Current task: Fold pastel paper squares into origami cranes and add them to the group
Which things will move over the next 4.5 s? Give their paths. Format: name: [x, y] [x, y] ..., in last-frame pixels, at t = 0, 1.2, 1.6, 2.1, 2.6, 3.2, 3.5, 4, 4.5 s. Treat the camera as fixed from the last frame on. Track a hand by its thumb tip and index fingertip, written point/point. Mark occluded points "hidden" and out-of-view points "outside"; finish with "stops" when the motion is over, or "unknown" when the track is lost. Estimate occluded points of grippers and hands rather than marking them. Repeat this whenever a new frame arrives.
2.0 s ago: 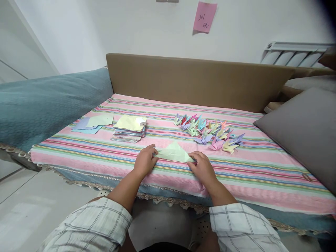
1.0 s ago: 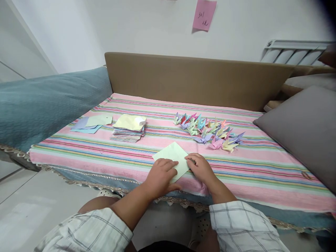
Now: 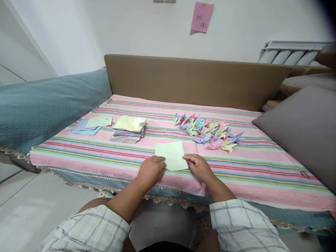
left hand: [163, 168]/[165, 169] [157, 160]/[161, 159] [155, 160]/[157, 158] [155, 158]/[155, 160] [155, 157]/[154, 159] [158, 155]/[154, 158] [161, 156]/[163, 149] [179, 179]/[180, 162] [177, 175]/[179, 160]
right hand: [189, 161]/[182, 158] [192, 162]/[187, 159] [192, 164]/[188, 161] [192, 162]/[189, 161] [192, 161]/[191, 163] [190, 158]/[192, 163] [190, 158]/[193, 159] [188, 158]/[187, 156] [181, 163]/[175, 160]

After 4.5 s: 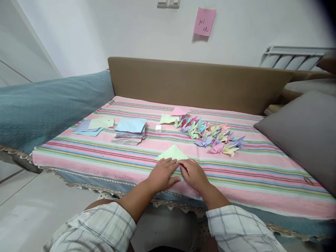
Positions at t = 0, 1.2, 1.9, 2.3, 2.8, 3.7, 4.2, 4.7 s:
small white eraser: [159, 128] [166, 117] [131, 121] stops
left hand: [179, 179]/[181, 163] [164, 122]/[166, 121] [134, 125]/[136, 123] [173, 175]/[183, 163] [175, 176]/[177, 162] [174, 174]/[172, 159] [179, 182]/[177, 162] [179, 180]/[177, 162]
right hand: [182, 167]/[177, 163] [179, 165]/[175, 165] [179, 166]/[175, 165] [179, 165]/[176, 165] [180, 167]/[177, 165] [193, 165]/[193, 169] stops

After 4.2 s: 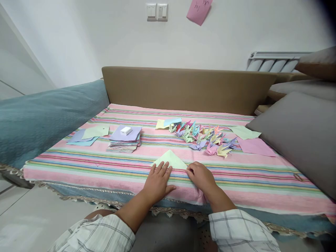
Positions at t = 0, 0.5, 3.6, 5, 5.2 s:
yellow and blue paper squares: [167, 123] [167, 123] [173, 159] [172, 160] [173, 164]
green and pink paper squares: [251, 140] [251, 140] [254, 146] hidden hidden
left hand: [175, 188]/[173, 167] [175, 187]/[173, 167] [166, 153]/[163, 153] [159, 154]/[164, 153] [164, 158]/[163, 158]
right hand: [188, 170]/[189, 173] [188, 171]/[188, 173] [254, 154]/[253, 152] [183, 156]/[177, 155] [186, 150]/[175, 153]

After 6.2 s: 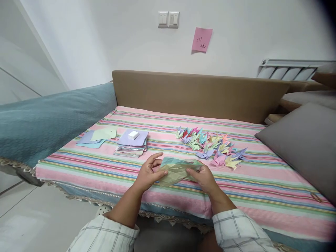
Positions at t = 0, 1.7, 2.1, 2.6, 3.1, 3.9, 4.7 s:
pale green creased origami sheet: hidden [161, 172] [161, 172] [161, 172] [176, 166] [177, 169] [180, 174]
small white eraser: [133, 135] [147, 132] [134, 134] [137, 136] stops
yellow and blue paper squares: [177, 172] hidden [129, 141] [133, 138] stops
right hand: [187, 169]/[185, 162] [145, 135]/[149, 128] [135, 138]/[138, 133] [169, 139]/[167, 137] [185, 186]/[179, 176] [190, 179]/[190, 172] [196, 183]/[191, 182]

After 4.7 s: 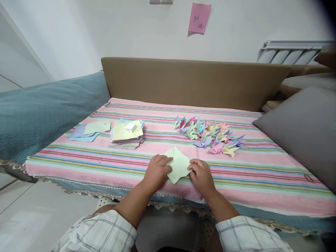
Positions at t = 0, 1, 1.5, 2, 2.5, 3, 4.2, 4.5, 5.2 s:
left hand: [169, 171]/[171, 172] [166, 168]/[169, 170] [159, 165]/[165, 167] [163, 168]/[159, 169] [161, 163]/[159, 158] [184, 195]/[188, 175] [162, 167]/[160, 159] [161, 167]/[161, 160] [155, 169]/[160, 169]
right hand: [194, 171]/[189, 171] [183, 183]/[176, 179] [197, 171]/[190, 168] [192, 170]/[190, 170] [191, 165]/[195, 169] [190, 165]/[192, 162] [193, 168]/[191, 162] [192, 169]/[191, 163] [198, 173]/[190, 173]

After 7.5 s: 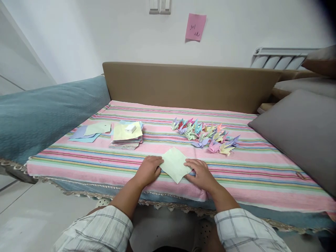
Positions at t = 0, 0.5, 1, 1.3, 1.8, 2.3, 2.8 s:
left hand: [159, 167]/[165, 161] [161, 161]/[160, 164] [162, 154]/[158, 160] [161, 157]/[158, 163] [161, 157]/[159, 163] [163, 160]/[161, 166] [164, 162]/[161, 167]
right hand: [186, 174]/[184, 164] [191, 164]/[189, 162] [192, 158]/[194, 152] [188, 161]/[189, 154] [173, 172]/[172, 165] [174, 168]/[172, 161] [173, 162]/[172, 155]

